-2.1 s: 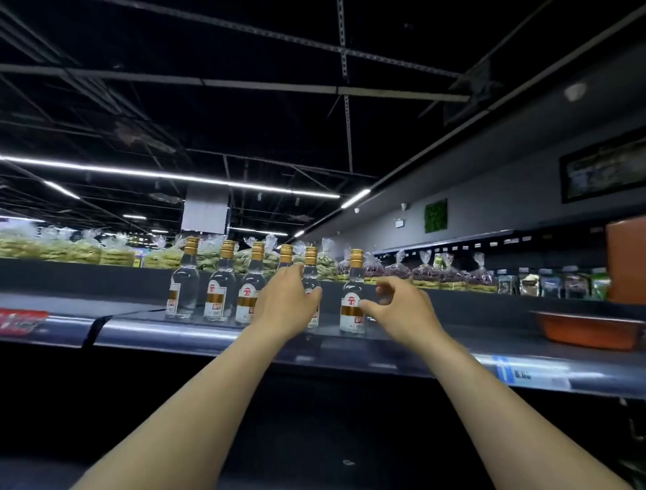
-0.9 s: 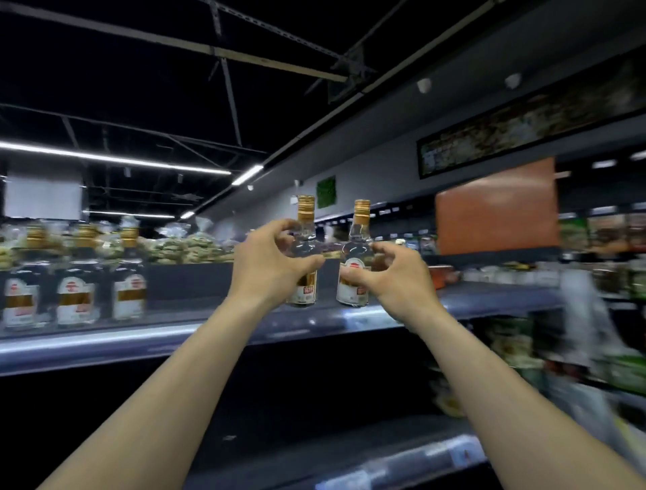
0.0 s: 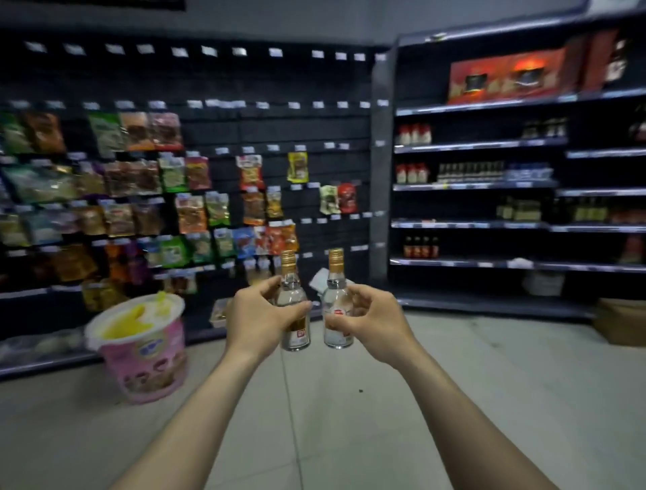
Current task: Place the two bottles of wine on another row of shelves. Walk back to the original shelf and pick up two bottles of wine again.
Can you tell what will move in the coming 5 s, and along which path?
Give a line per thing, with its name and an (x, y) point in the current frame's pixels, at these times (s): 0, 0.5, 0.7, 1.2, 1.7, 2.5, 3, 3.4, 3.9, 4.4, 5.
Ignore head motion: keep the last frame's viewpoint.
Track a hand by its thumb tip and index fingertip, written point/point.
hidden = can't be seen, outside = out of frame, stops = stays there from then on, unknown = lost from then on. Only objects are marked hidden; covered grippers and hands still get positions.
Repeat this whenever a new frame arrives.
small clear liquor bottle with gold cap: (337, 303) (456, 245) (478, 234) (506, 208) (504, 186) (489, 169) (477, 171) (476, 171) (475, 171) (474, 170) (481, 170)
small clear liquor bottle with gold cap: (293, 305) (430, 244) (456, 232) (488, 211) (488, 190) (480, 167) (471, 171) (472, 169) (469, 170) (469, 170) (476, 170)
left hand: (314, 307)/(291, 280) (441, 245)/(431, 237) (466, 234)/(455, 228) (495, 213)/(485, 209) (493, 193)/(486, 190) (482, 169)/(472, 166) (472, 172)/(462, 169) (471, 175)/(463, 171) (469, 177)/(464, 178) (469, 178)/(463, 177) (474, 201)/(470, 198)
right hand: (328, 322)/(333, 299) (449, 256)/(450, 243) (471, 245)/(473, 234) (501, 217)/(502, 210) (500, 194)/(501, 188) (485, 174)/(486, 171) (473, 176)/(475, 173) (473, 176)/(474, 172) (472, 177)/(474, 175) (473, 177)/(476, 174) (477, 200)/(475, 199)

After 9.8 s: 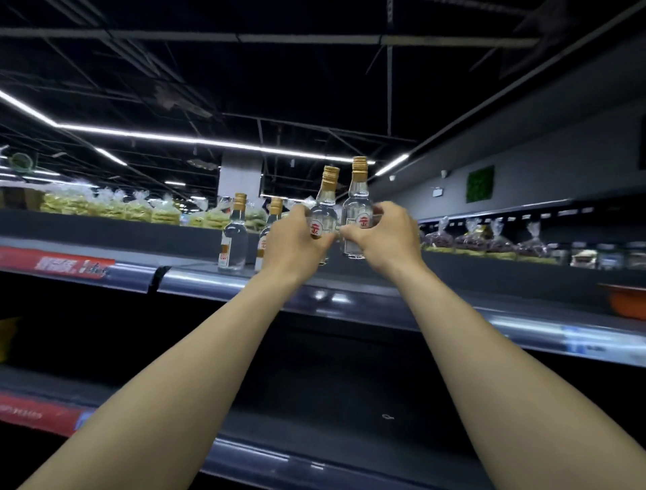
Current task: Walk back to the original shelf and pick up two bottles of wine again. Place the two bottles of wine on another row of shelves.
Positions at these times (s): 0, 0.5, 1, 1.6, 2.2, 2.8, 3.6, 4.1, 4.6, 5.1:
small clear liquor bottle with gold cap: (356, 212) (564, 349) hidden hidden hidden hidden hidden hidden hidden hidden
small clear liquor bottle with gold cap: (323, 217) (485, 322) hidden hidden hidden hidden hidden hidden hidden hidden
left hand: (339, 231)/(310, 216) (517, 353)/(487, 322) unknown
right hand: (339, 225)/(361, 223) (527, 367)/(555, 367) unknown

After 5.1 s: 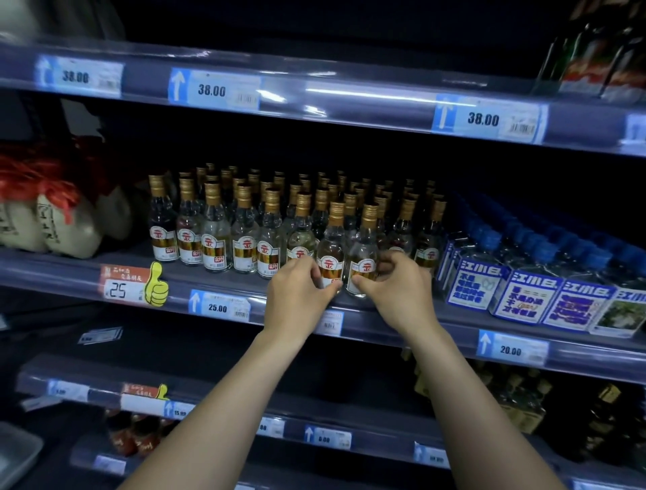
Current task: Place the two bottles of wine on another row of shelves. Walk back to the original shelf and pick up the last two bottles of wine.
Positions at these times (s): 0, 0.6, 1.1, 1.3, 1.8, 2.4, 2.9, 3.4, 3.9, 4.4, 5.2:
left hand: (339, 283)/(317, 285) (311, 282)/(294, 279) outside outside unknown
right hand: (353, 275)/(373, 257) (345, 273)/(370, 250) outside outside unknown

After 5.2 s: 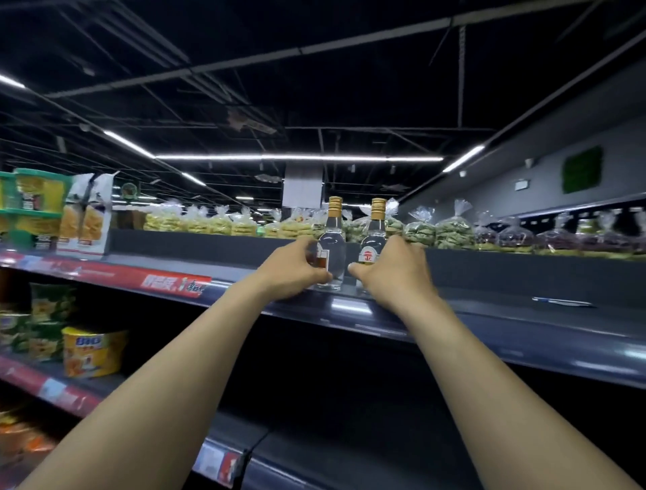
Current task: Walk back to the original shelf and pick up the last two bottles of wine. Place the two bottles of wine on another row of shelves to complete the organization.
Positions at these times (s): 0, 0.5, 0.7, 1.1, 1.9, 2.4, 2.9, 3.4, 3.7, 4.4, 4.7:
small clear liquor bottle with gold cap: (372, 249) (374, 248) (389, 231) outside hidden hidden hidden hidden hidden hidden hidden
small clear liquor bottle with gold cap: (331, 248) (333, 247) (336, 226) (532, 225) hidden hidden hidden hidden hidden hidden hidden
left hand: (335, 278)/(322, 251) (350, 267)/(327, 271) (357, 250)/(339, 250) (579, 278)/(545, 272) unknown
right hand: (352, 263)/(382, 260) (353, 263)/(381, 269) (359, 248)/(388, 246) (598, 276)/outside unknown

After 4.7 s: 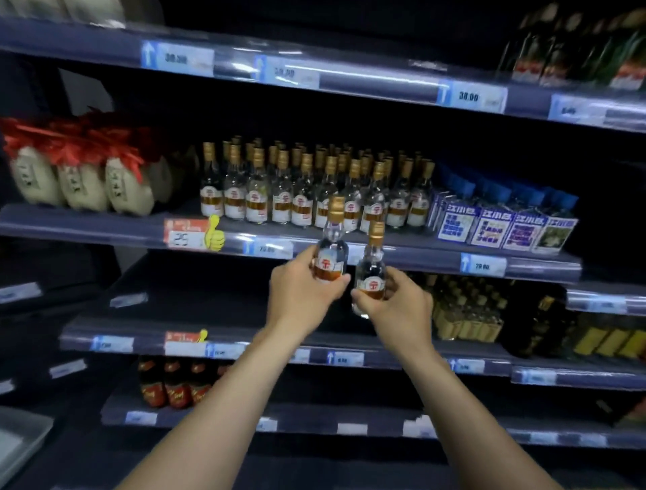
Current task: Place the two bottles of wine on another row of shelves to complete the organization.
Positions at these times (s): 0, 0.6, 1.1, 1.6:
small clear liquor bottle with gold cap: (370, 274) (432, 199) (429, 213) (423, 210)
small clear liquor bottle with gold cap: (330, 251) (401, 204) stops
left hand: (348, 278)/(336, 265) (416, 219)/(398, 205) (413, 226)/(383, 201) (410, 226)/(395, 218)
right hand: (354, 292)/(365, 275) (416, 212)/(431, 208) (415, 221)/(429, 214) (415, 222)/(430, 214)

